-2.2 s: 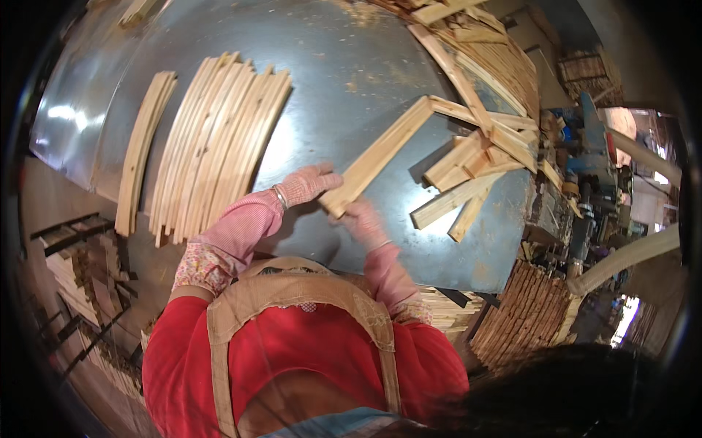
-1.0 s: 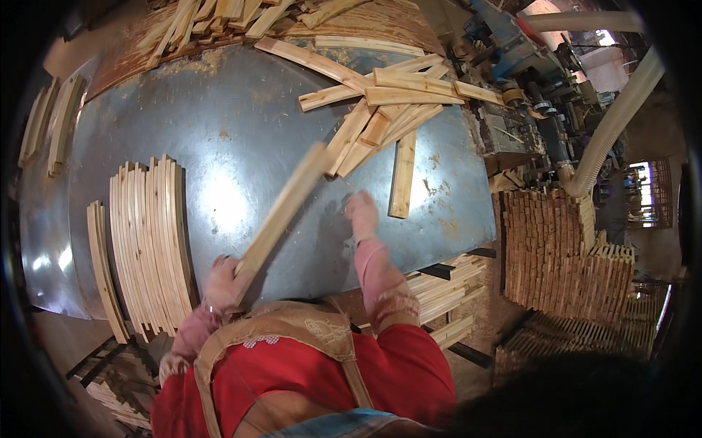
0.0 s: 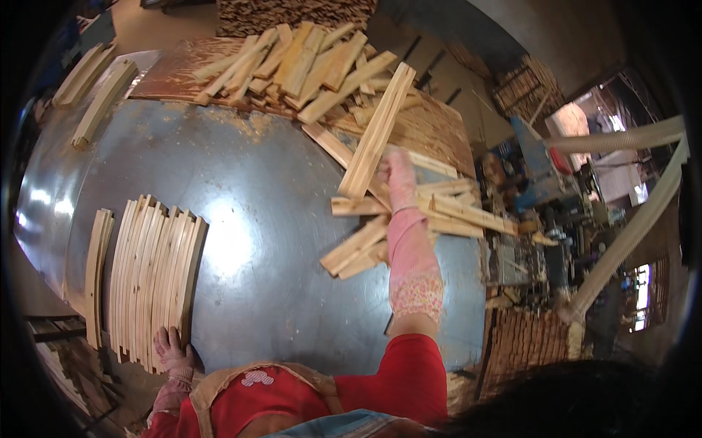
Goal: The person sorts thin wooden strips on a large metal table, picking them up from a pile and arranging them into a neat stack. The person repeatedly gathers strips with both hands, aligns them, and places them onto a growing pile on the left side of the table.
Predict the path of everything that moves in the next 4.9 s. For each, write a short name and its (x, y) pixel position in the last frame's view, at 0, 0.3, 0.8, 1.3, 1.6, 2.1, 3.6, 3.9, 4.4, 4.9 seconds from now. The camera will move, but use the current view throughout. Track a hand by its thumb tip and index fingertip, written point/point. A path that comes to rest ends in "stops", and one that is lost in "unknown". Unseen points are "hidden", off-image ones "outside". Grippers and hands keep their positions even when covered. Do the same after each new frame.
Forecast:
pale wooden strip: (376, 129) (340, 93) (340, 93) (340, 93) hidden hidden hidden hidden hidden hidden
knotty wooden strip: (378, 206) (383, 203) (336, 254) (270, 271) (195, 275) (197, 277) hidden hidden hidden hidden
pale wooden strip: hidden hidden (388, 231) (388, 231) (382, 229) (265, 266) (189, 312) hidden hidden hidden
reddish wooden strip: (342, 157) (342, 157) (342, 157) (342, 157) (342, 157) (355, 190) (268, 316) (290, 356) (403, 375) (430, 423)
left hand: (186, 350)/(169, 327) (184, 356)/(169, 336) (184, 351)/(168, 330) (279, 311)/(269, 302) (189, 329)/(176, 308) (253, 319)/(246, 313) (220, 347)/(208, 323) (288, 349)/(304, 341) (410, 375)/(408, 358) (327, 378)/(323, 371)
right hand: (389, 157)/(389, 153) (358, 187)/(377, 169) (352, 294)/(369, 274) (309, 280)/(332, 267) (353, 270)/(379, 263) (348, 242)/(369, 226) (312, 352)/(296, 331) (322, 381)/(301, 358) (362, 390)/(364, 381) (391, 421)/(384, 424)

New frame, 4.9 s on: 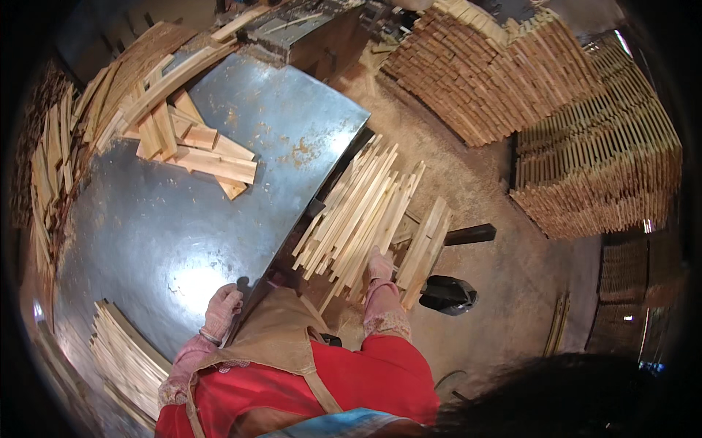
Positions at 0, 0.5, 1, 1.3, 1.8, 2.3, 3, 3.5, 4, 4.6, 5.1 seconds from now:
pale wooden strip: hidden hidden (143, 341) (140, 338) (127, 356) (130, 394) (146, 425) (146, 425) hidden hidden hidden
pale wooden strip: hidden hidden hidden hidden hidden (146, 382) (129, 365) (116, 368) (146, 424) (137, 422) (137, 422)
pale wooden strip: hidden hidden hidden hidden hidden hidden hidden hidden (123, 231) (146, 191) (149, 250)
left hand: (236, 292)/(237, 287) (226, 317)/(222, 311) (189, 367)/(171, 373) (190, 366)/(169, 373) (161, 370)/(150, 373) (151, 415)/(138, 414) (183, 377)/(162, 381) (167, 383)/(161, 383) outside (159, 340)/(151, 336) (182, 267)/(188, 266)
right hand: (376, 247)/(382, 253) (307, 226)/(313, 229) (184, 306)/(189, 299) (118, 304)/(111, 291) (111, 345)/(100, 325) (113, 364)/(100, 352) (112, 311)/(103, 298) (109, 312)/(109, 304) (172, 364)/(170, 345) (203, 198)/(197, 167) (196, 270)/(203, 258)

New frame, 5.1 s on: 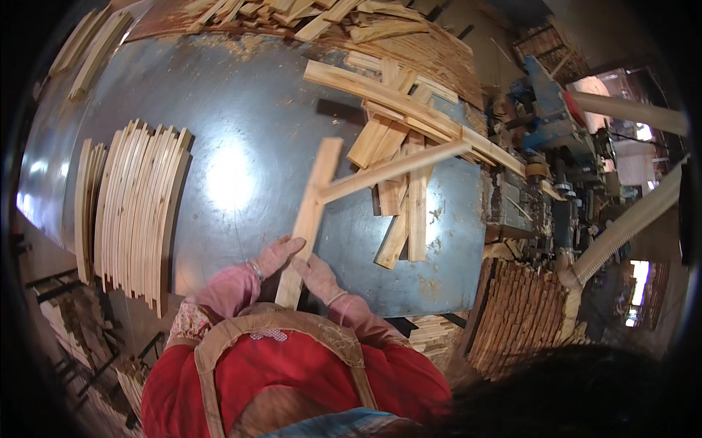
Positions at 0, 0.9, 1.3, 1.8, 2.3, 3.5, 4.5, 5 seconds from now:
pale wooden strip: (310, 219) (280, 207) (186, 204) (174, 224) (174, 224) hidden hidden hidden
reddish wooden strip: (382, 95) (382, 95) (382, 95) (275, 133) (210, 190) (183, 206) hidden hidden
golden wooden strip: (393, 170) (393, 170) (380, 103) (322, 151) (271, 189) (190, 216) (186, 223) hidden
pale wooden strip: hidden hidden hidden hidden hidden (392, 169) (274, 241) (183, 216)
pale wooden strip: hidden hidden hidden hidden hidden hidden (317, 238) (206, 216)
left hand: (297, 241)/(292, 234) (269, 239)/(258, 235) (175, 273)/(156, 256) (244, 216)/(236, 204) (206, 244)/(197, 240) (183, 272)/(162, 250) (245, 282)/(254, 267) (182, 250)/(208, 248)
right hand: (300, 255)/(308, 248) (284, 223)/(271, 195) (341, 111)/(340, 121) (310, 191)/(310, 182) (276, 246)/(273, 240) (391, 154)/(408, 180) (312, 255)/(314, 251) (301, 232)/(327, 226)

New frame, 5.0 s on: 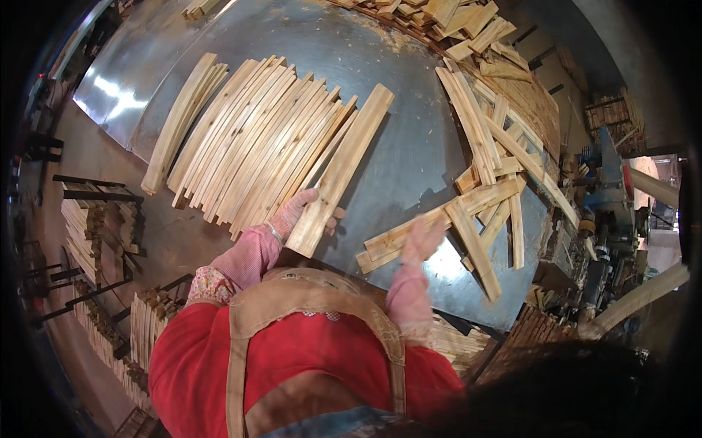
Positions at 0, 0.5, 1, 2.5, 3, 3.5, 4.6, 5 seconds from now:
pale wooden strip: (342, 170) (427, 73) (471, 30) hidden hidden hidden hidden hidden
pale wooden strip: (474, 115) (474, 115) (463, 105) (325, 165) (325, 167) hidden hidden hidden
pale wooden strip: (465, 126) (465, 126) (465, 126) (407, 150) (338, 164) (339, 165) hidden hidden
pale wooden strip: hidden hidden hidden hidden (453, 214) (433, 208) (348, 166) (348, 166)
pale wooden strip: (422, 228) (422, 228) (422, 228) (422, 228) (422, 228) (422, 228) (430, 244) (385, 172)
left hand: (315, 191)/(337, 199) (351, 200)/(356, 197) (346, 201)/(343, 199) (301, 218)/(304, 195) (304, 214)/(305, 191) (371, 236)/(376, 207) (362, 239)/(364, 216) (347, 212)/(344, 194)
right hand: (417, 215)/(436, 218) (427, 122)/(429, 123) (466, 148)/(491, 134) (397, 150)/(400, 151) (431, 222)/(459, 218) (419, 213)/(436, 219) (407, 247)/(429, 247) (443, 218)/(455, 229)

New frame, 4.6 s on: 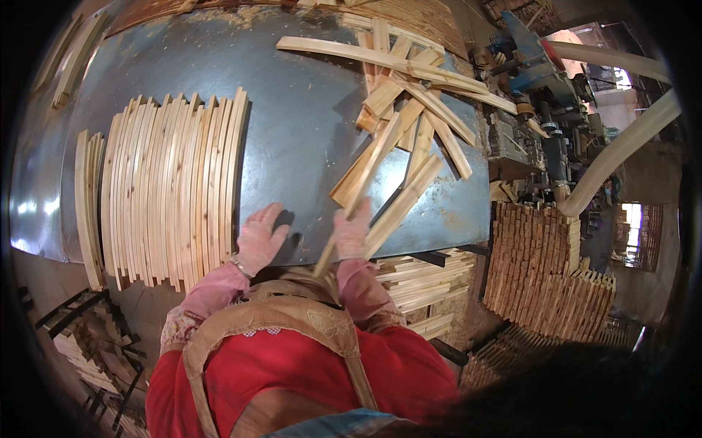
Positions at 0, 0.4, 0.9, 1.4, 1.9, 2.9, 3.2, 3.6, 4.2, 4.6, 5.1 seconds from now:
pale wooden strip: (358, 195) (278, 150) (237, 157) (240, 154) (240, 154) hidden hidden hidden hidden hidden hidden
golden wooden strip: (376, 151) (376, 150) (331, 185) outside hidden hidden hidden hidden hidden hidden hidden
pale wooden strip: (400, 208) (400, 208) (400, 208) (400, 208) (399, 214) (238, 169) (238, 169) hidden hidden hidden hidden
pale wooden strip: hidden hidden (378, 44) (378, 44) (378, 44) (301, 58) (278, 96) (248, 149) (246, 170) hidden hidden
wide pale wooden strip: (378, 58) (378, 58) (378, 58) (378, 58) (378, 58) (378, 58) (306, 38) (317, 74) (278, 144) (248, 162) (163, 193)
pale wooden strip: hidden hidden hidden hidden hidden hidden hidden hidden (392, 111) (365, 143) (233, 205)
left hand: (283, 228)/(274, 204) (258, 209)/(247, 194) (241, 219)/(226, 192) (241, 217)/(227, 192) (266, 218)/(255, 191) (305, 151)/(286, 139) (292, 169)/(277, 164) (273, 204)/(245, 180) (283, 190)/(282, 184) (249, 216)/(246, 206) (199, 250)/(203, 231)
right hand: (335, 210)/(358, 198) (359, 163)/(378, 167) (308, 209)/(309, 206) (355, 47)/(364, 47) (378, 214)/(389, 210) (289, 63)/(295, 68) (343, 62)/(349, 45) (337, 94)/(331, 103) (384, 100)/(401, 92) (359, 168)/(373, 151) (237, 202)/(244, 186)

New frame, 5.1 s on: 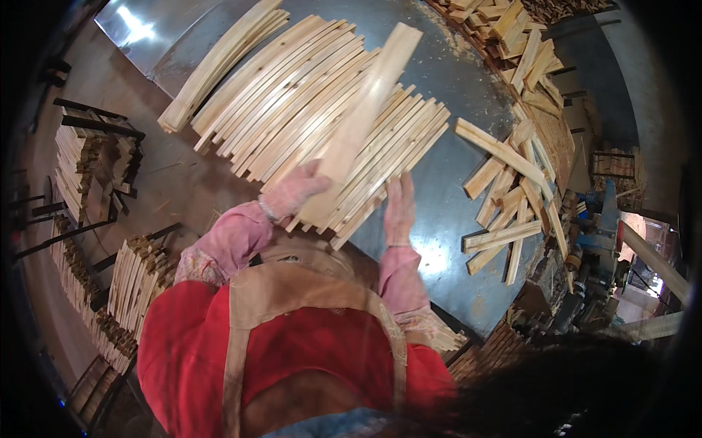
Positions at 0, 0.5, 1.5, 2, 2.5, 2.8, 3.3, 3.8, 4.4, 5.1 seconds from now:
row of aligned wooden strips: (316, 129) (316, 129) (322, 126) (330, 132) (338, 140) (345, 143) (352, 139) (414, 72) (371, 122) (318, 151)
wide pale wooden strip: (360, 123) (292, 101) (226, 48) stops
left hand: (339, 189)/(343, 176) (271, 111)/(276, 81) (248, 97)/(233, 86) (254, 92)/(241, 81) (256, 117)/(240, 113) (258, 128)/(250, 125) (292, 85)/(295, 84) (309, 26)/(323, 17) (270, 55)/(281, 36) (235, 119)/(239, 110)
right hand: (386, 181)/(393, 173) (379, 137)/(399, 120) (388, 187)/(405, 197) (380, 184)/(398, 194) (393, 187)/(410, 194) (428, 186)/(424, 191) (445, 156)/(430, 155) (525, 152)/(514, 126) (496, 160)/(483, 146) (388, 214)/(397, 210)

